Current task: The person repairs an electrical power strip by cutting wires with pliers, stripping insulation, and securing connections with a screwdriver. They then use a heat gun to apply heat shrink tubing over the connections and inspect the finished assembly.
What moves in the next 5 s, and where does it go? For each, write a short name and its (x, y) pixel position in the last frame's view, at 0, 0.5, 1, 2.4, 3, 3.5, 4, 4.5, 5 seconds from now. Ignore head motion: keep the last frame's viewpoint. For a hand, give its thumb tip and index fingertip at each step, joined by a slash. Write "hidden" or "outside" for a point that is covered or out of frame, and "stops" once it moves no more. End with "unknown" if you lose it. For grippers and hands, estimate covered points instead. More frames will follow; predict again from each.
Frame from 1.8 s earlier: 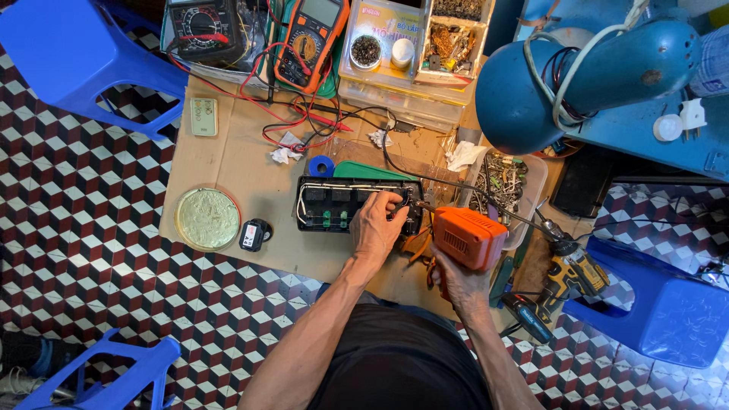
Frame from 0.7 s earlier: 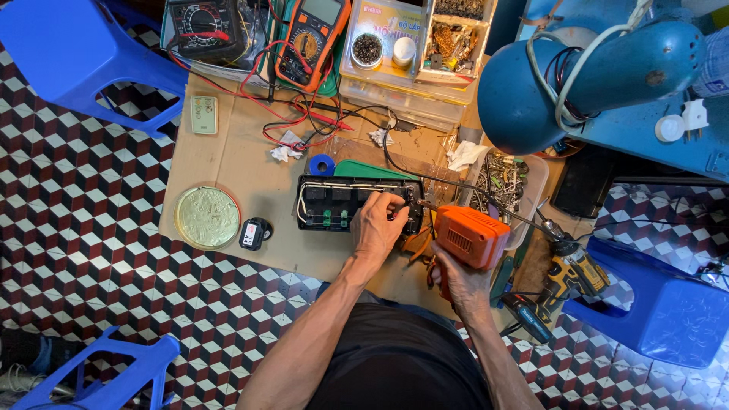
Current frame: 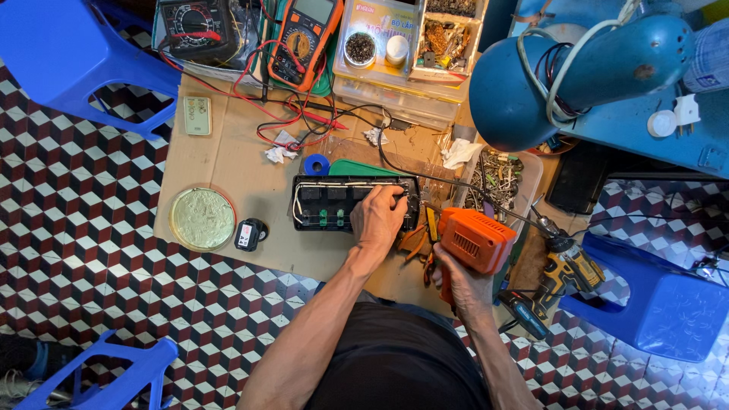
orange soldering gun: (475, 238) (481, 240) (485, 242) (537, 269) (554, 224) (524, 194) (515, 187) stops
left hand: (404, 201)/(398, 193) (399, 200)/(397, 190) (402, 191)/(396, 189) (410, 238)/(411, 229) (396, 250)/(399, 261) (375, 266)/(369, 260) (310, 242)/(300, 172) (301, 235)/(308, 163) (301, 224)/(311, 152)
right hand: (439, 252)/(441, 244) (444, 252)/(447, 247) (446, 253)/(448, 248) (503, 275)/(520, 261) (542, 244)/(577, 232) (515, 216)/(550, 201) (428, 211)/(430, 201) (428, 215)/(424, 212) (421, 218)/(424, 213)

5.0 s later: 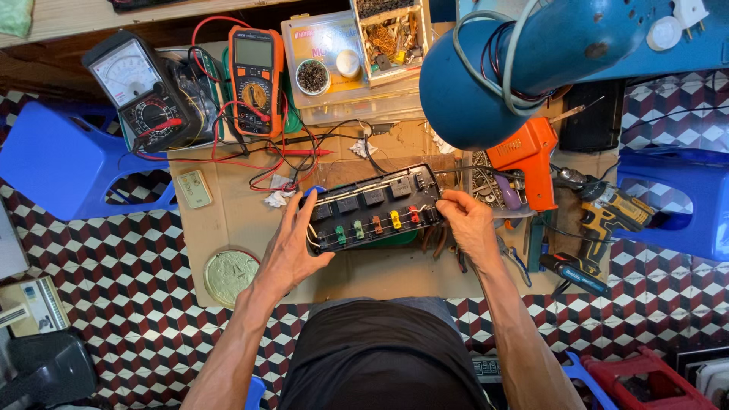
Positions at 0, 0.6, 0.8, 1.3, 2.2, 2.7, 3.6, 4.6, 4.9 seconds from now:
open black power strip: (374, 210) (373, 211) (372, 214) (371, 218) (371, 219) (372, 221) (370, 220) (362, 219) (362, 217)
left hand: (331, 258)/(311, 189) (331, 259)/(310, 193) (331, 263)/(308, 194) (331, 268)/(309, 203) (331, 271)/(308, 204) (331, 271)/(307, 205) (330, 269)/(308, 206) (320, 260)/(306, 200) (321, 256)/(309, 196)

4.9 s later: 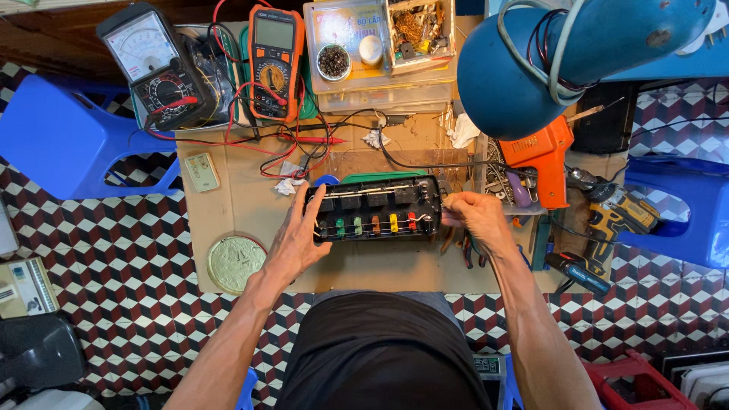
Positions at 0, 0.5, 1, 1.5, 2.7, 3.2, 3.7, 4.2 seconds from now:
left hand: (329, 246)/(321, 184) (335, 242)/(322, 179) (381, 206)/(381, 194) (359, 205)/(360, 196) (328, 226)/(303, 198) (331, 225)/(305, 197) stops
right hand: (450, 201)/(444, 203) (452, 193)/(445, 195) (440, 214)/(454, 191) (437, 225)/(449, 202) (420, 240)/(441, 210) (427, 229)/(439, 204) (433, 223)/(435, 205) (432, 222)/(438, 207)

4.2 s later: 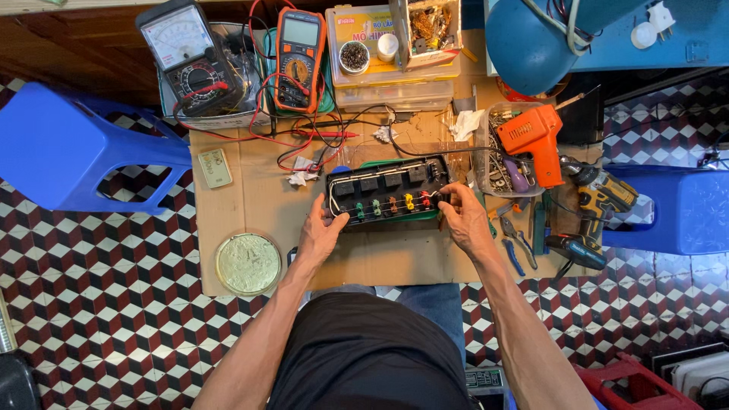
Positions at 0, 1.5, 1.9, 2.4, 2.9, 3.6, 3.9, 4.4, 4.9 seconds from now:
left hand: (345, 217)/(320, 194) (348, 217)/(331, 192) (348, 216)/(331, 191) (348, 217)/(328, 192) (346, 213)/(324, 192) (344, 211)/(324, 191) (341, 211)/(323, 191) (341, 204)/(324, 190) (338, 204)/(322, 189)

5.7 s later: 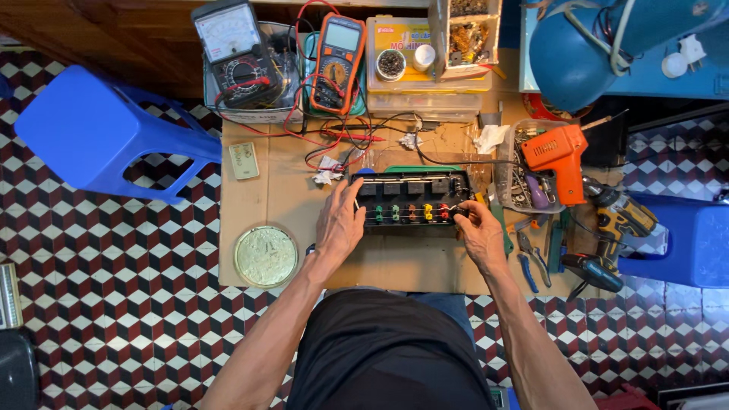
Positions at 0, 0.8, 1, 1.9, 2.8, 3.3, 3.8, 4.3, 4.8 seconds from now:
left hand: (362, 211)/(358, 179) (448, 181)/(450, 171) (447, 177)/(450, 173) (445, 175)/(446, 172) (445, 175)/(445, 171) (442, 174)/(442, 173) (441, 174)/(440, 172) (435, 173)/(443, 166) (439, 178)/(445, 174)

